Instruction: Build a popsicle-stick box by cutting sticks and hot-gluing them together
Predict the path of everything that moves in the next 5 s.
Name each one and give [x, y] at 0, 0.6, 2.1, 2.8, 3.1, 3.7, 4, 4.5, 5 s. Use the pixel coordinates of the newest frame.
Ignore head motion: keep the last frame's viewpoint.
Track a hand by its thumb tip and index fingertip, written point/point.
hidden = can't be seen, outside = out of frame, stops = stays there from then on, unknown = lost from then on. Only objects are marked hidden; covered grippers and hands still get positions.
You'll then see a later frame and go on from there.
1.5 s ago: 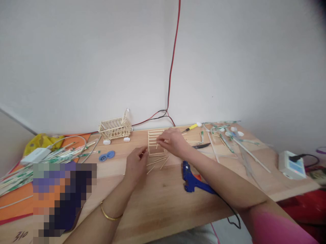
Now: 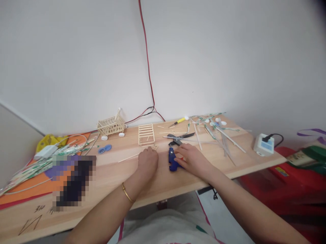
blue hot glue gun: [173, 160] [181, 152] [174, 155] [173, 155] [175, 161] [173, 161] [170, 157] [175, 163] [175, 163]
short wooden stick: hidden [151, 147] [150, 145] [146, 141] [143, 140] [145, 141] [145, 139] [147, 139] [147, 138]
left hand: [151, 155]/[153, 156] [149, 150]/[152, 148] [145, 149]/[147, 148] [143, 146]/[144, 144] [146, 142]/[146, 144] [147, 141]/[148, 144] [146, 140]/[147, 141] [152, 143]/[151, 146] [148, 144]/[147, 142]
right hand: [177, 159]/[174, 155] [181, 160]/[179, 154] [169, 160]/[175, 163] [169, 160]/[177, 162] [168, 167]/[174, 168] [167, 169]/[173, 169] [167, 166]/[173, 161] [162, 140]/[161, 142] [150, 137]/[151, 139]

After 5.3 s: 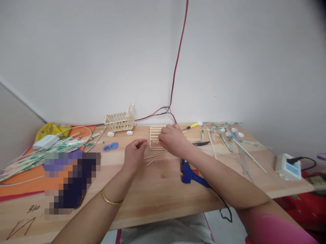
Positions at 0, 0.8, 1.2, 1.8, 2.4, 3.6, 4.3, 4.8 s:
short wooden stick: hidden hidden hidden hidden hidden hidden [169, 163] [188, 193]
left hand: [147, 143]/[147, 141] [150, 147]/[150, 142] [150, 147]/[150, 143] [149, 146]/[150, 141] [149, 145]/[151, 142] [155, 161]/[155, 161] [167, 167]/[166, 169] [183, 197]/[184, 207]
right hand: [160, 139]/[163, 142] [157, 139]/[160, 141] [157, 139]/[160, 142] [173, 138]/[172, 139] [170, 139]/[170, 141] [171, 153]/[171, 154] [176, 162]/[175, 162] [174, 182]/[163, 180]

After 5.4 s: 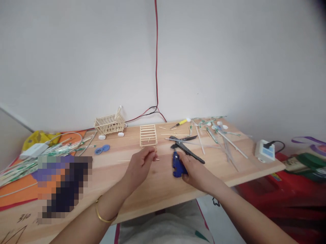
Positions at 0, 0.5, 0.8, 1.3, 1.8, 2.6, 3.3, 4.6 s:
blue hot glue gun: [178, 165] [189, 155] [182, 162] [178, 165] [178, 165] [180, 169] [175, 170] [178, 170]
short wooden stick: [155, 155] [154, 152] [153, 151] [153, 152] [153, 153] [146, 150] [144, 150] [149, 146]
left hand: [154, 154]/[157, 154] [151, 155]/[153, 156] [150, 154]/[153, 155] [149, 155]/[151, 155] [149, 156]/[151, 156] [146, 148]/[147, 150] [144, 148]/[145, 148] [142, 147]/[141, 142]
right hand: [188, 173]/[176, 155] [193, 157]/[181, 155] [172, 168]/[172, 170] [172, 171]/[176, 173] [172, 170]/[177, 173] [171, 174]/[177, 178] [167, 176]/[174, 179] [161, 147]/[159, 148]

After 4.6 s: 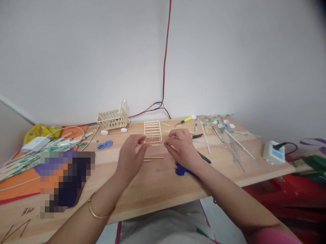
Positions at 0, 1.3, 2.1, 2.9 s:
left hand: [147, 145]/[146, 139] [144, 140]/[144, 141] stops
right hand: [167, 145]/[165, 146] [157, 139]/[157, 139] [158, 138]/[157, 139] [159, 140]/[157, 138]

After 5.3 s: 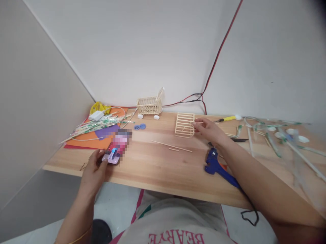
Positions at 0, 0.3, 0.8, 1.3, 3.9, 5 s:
left hand: [107, 158]/[101, 149] [109, 157]/[102, 148] [109, 157]/[101, 147] [115, 141]/[114, 136] [105, 156]/[96, 155] unknown
right hand: [193, 123]/[193, 123] [193, 123]/[193, 122] [193, 123]/[194, 122] [195, 122]/[194, 122] [200, 127]/[203, 133] [200, 124]/[199, 125]

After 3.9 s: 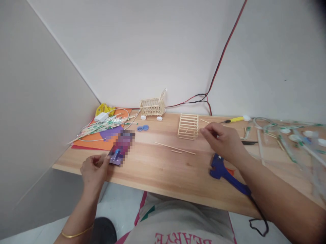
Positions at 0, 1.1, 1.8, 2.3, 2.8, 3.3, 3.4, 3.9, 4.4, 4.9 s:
right hand: [203, 130]/[207, 136] [203, 126]/[203, 127] [205, 130]/[205, 130] [206, 129]/[205, 129] [206, 128]/[205, 128] [204, 125]/[203, 125] [202, 124]/[201, 124] [197, 121]/[198, 122] stops

